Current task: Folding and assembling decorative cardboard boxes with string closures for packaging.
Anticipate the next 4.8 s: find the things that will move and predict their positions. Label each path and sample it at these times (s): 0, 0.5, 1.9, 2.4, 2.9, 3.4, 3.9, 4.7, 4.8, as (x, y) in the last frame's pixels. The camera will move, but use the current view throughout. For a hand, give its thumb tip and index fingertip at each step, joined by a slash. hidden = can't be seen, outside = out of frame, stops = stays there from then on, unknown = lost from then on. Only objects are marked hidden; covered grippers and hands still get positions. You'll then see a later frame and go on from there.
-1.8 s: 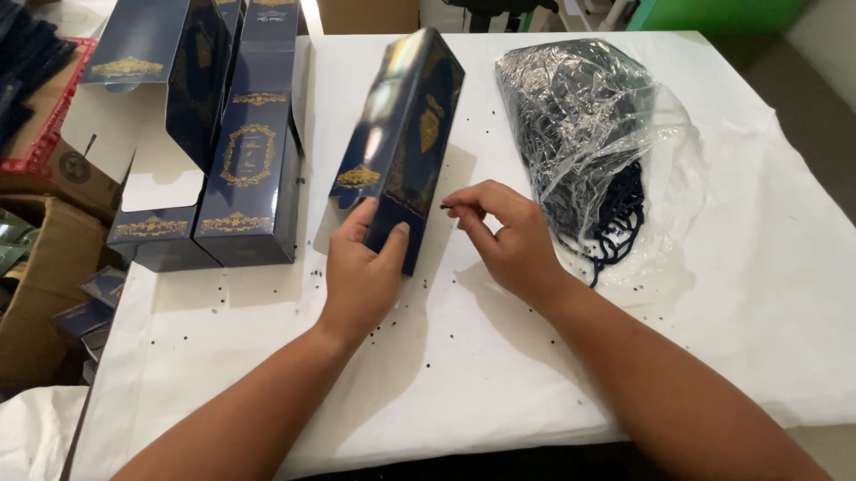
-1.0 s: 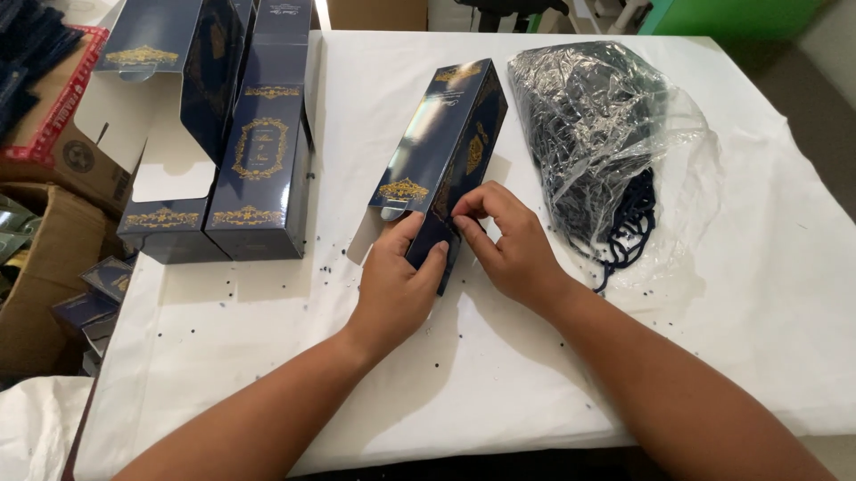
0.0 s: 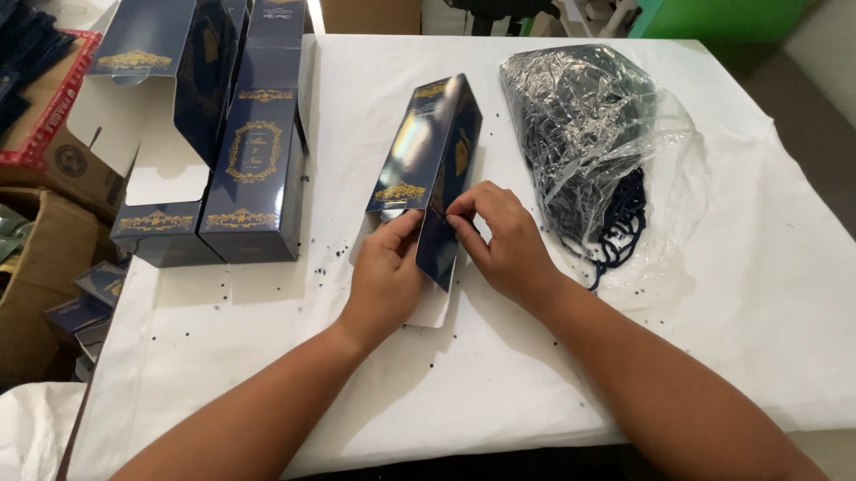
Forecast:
dark navy cord: (447, 216) (443, 225) (445, 222) (449, 225) (446, 230) (446, 237) stops
left hand: (423, 238)/(443, 208) (436, 227)/(435, 238) (427, 231)/(428, 231) (432, 229)/(428, 235) (434, 235)/(435, 237) (438, 234)/(440, 246) (438, 243)/(431, 253) (426, 236)/(437, 233) (428, 235)/(437, 230)
right hand: (451, 214)/(453, 217) (447, 220)/(447, 224) (450, 226)/(451, 229) (452, 227)/(452, 231) (451, 230)/(453, 235) (452, 230)/(451, 238) (446, 242)/(453, 245) (446, 237)/(447, 240) (447, 236)/(447, 240)

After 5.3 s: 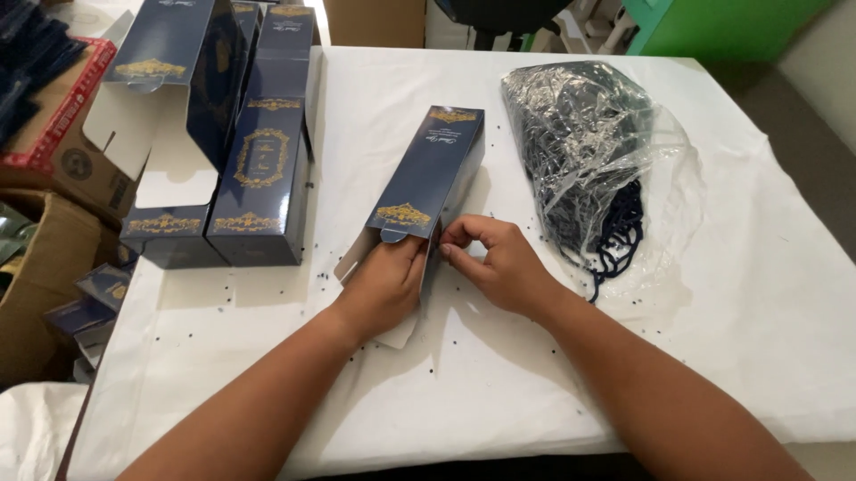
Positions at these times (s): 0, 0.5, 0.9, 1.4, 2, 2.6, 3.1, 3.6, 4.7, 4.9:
navy cardboard gift box with gold ornament: (424, 188) (423, 188) (428, 190) (430, 195) (436, 193) (440, 188) (450, 179) stops
dark navy cord: (440, 249) (440, 247) (457, 256) (453, 256) (453, 260) (432, 268) (434, 248) (428, 228) (434, 245) (434, 246)
left hand: (427, 245)/(438, 238) (432, 249)/(439, 241) (435, 252)/(433, 256) (442, 243)/(437, 251) (425, 265)/(419, 282) (404, 300)/(408, 313) (408, 234)/(444, 215) (392, 228)/(403, 232) (426, 251)/(433, 227) (426, 248)/(436, 231)
right hand: (445, 246)/(444, 251) (441, 244)/(445, 250) (467, 230)/(454, 238) (465, 237)/(419, 215) (466, 241)/(420, 216) (459, 232)/(427, 211) (444, 280)/(445, 217) (434, 250)/(427, 228) (447, 256)/(442, 260) (436, 258)/(441, 255)

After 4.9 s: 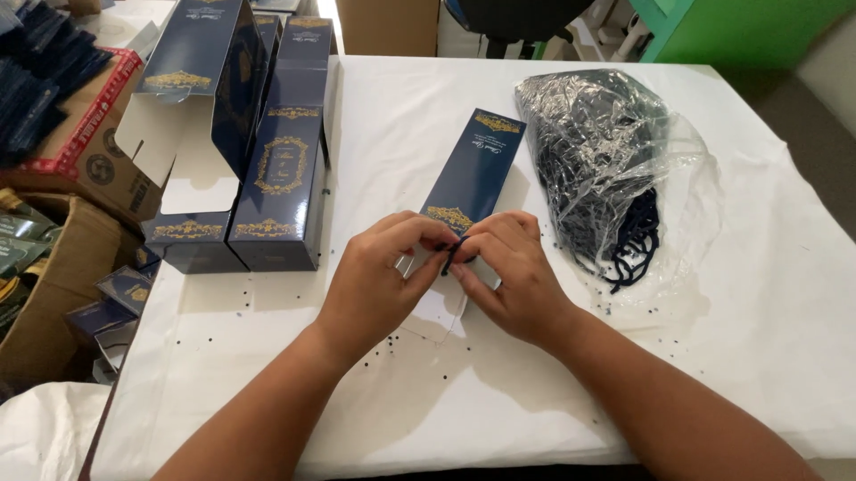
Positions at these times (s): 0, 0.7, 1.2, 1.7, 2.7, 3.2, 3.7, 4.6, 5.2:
dark navy cord: (452, 253) (481, 252) (472, 247) (476, 253) (476, 252) (480, 261) (488, 258) stops
left hand: (445, 254)/(455, 237) (455, 257)/(462, 242) (454, 253)/(461, 228) (455, 250)/(459, 245) (451, 246)/(456, 239) (459, 255)/(464, 240) (459, 257)/(467, 250) stops
right hand: (454, 264)/(458, 262) (466, 251)/(475, 254) (463, 250)/(462, 234) (468, 251)/(473, 247) (471, 250)/(465, 240) (474, 264)/(481, 256) (480, 258)/(474, 245) (480, 257)/(475, 247) (477, 258)/(476, 253)

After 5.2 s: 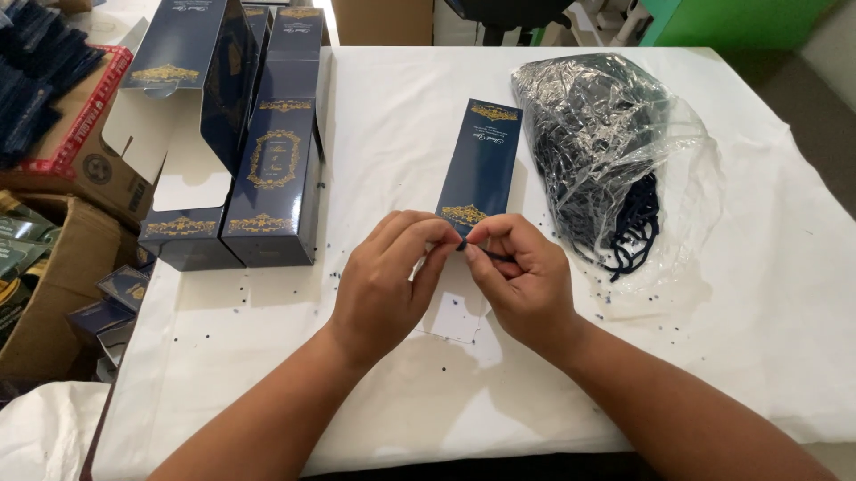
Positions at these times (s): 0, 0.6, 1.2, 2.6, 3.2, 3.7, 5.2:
dark navy cord: (484, 251) (484, 249) (479, 259) (466, 261) (466, 259) (462, 265) (476, 260)
left hand: (449, 242)/(455, 238) (445, 239)/(453, 237) (442, 243)/(460, 258) (452, 257)/(445, 265) (458, 259)/(460, 241) (450, 262)/(453, 257) (443, 248)/(445, 261)
right hand: (471, 249)/(470, 244) (468, 246)/(467, 243) (469, 255)/(465, 251) (465, 259)/(459, 259) (473, 256)/(464, 258) (467, 259)/(461, 265) (468, 262)/(467, 262)

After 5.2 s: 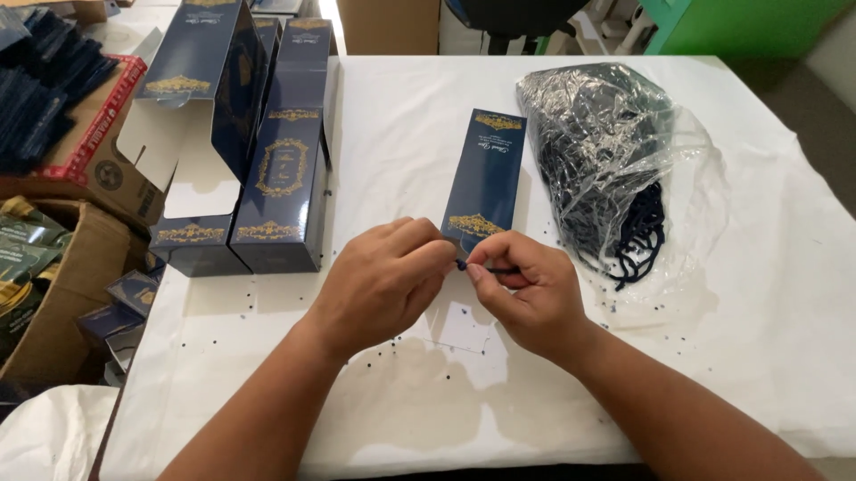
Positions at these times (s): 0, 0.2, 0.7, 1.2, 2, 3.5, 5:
dark navy cord: (481, 269) (483, 267) (478, 272) (466, 264) (467, 270) (473, 266) (469, 282)
left hand: (450, 257)/(452, 270) (446, 254)/(448, 268) (458, 275)/(465, 260) (451, 266)/(453, 261) (458, 271)/(460, 264) (444, 277)/(445, 259) (459, 276)/(462, 280)

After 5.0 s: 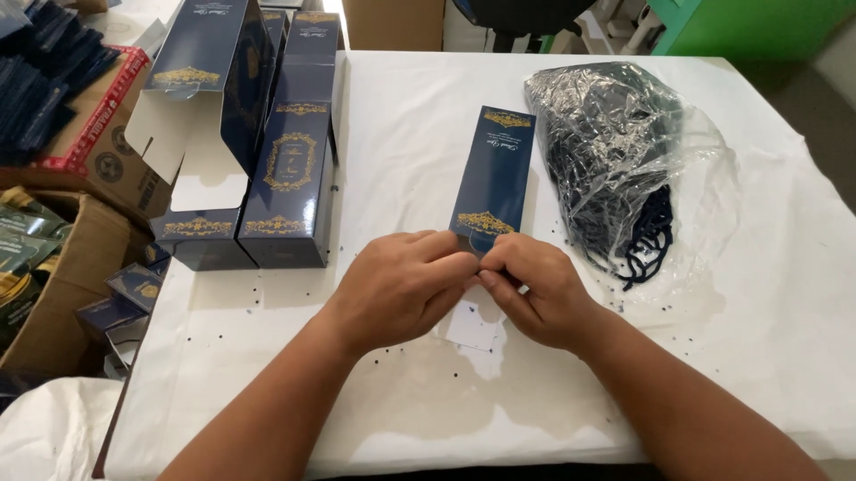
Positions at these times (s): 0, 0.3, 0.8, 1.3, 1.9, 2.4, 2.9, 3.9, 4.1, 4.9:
navy cardboard gift box with gold ornament: (492, 186) (492, 186) (492, 186) (480, 186) (465, 184) (463, 179) (484, 190) (472, 176) (473, 181) (481, 186)
dark navy cord: (479, 277) (481, 276) (512, 256) (492, 249) (520, 221) (558, 207) (546, 229) (486, 235) (490, 239) (532, 242)
left hand: (471, 270)/(472, 275) (468, 270)/(470, 285) (503, 314)/(473, 306) (532, 296)/(482, 237) (422, 207)/(408, 188) (420, 194)/(407, 178) (450, 310)/(475, 260) (466, 281)/(466, 239) (464, 286)/(462, 242) (497, 334)/(457, 216)
right hand: (485, 267)/(478, 276) (488, 269)/(488, 285) (550, 206)/(541, 227) (497, 254)/(502, 250) (574, 209)/(577, 254) (708, 186)/(652, 225) (604, 180)/(563, 204) (482, 273)/(492, 302) (477, 280)/(488, 304) (555, 189)/(553, 198)

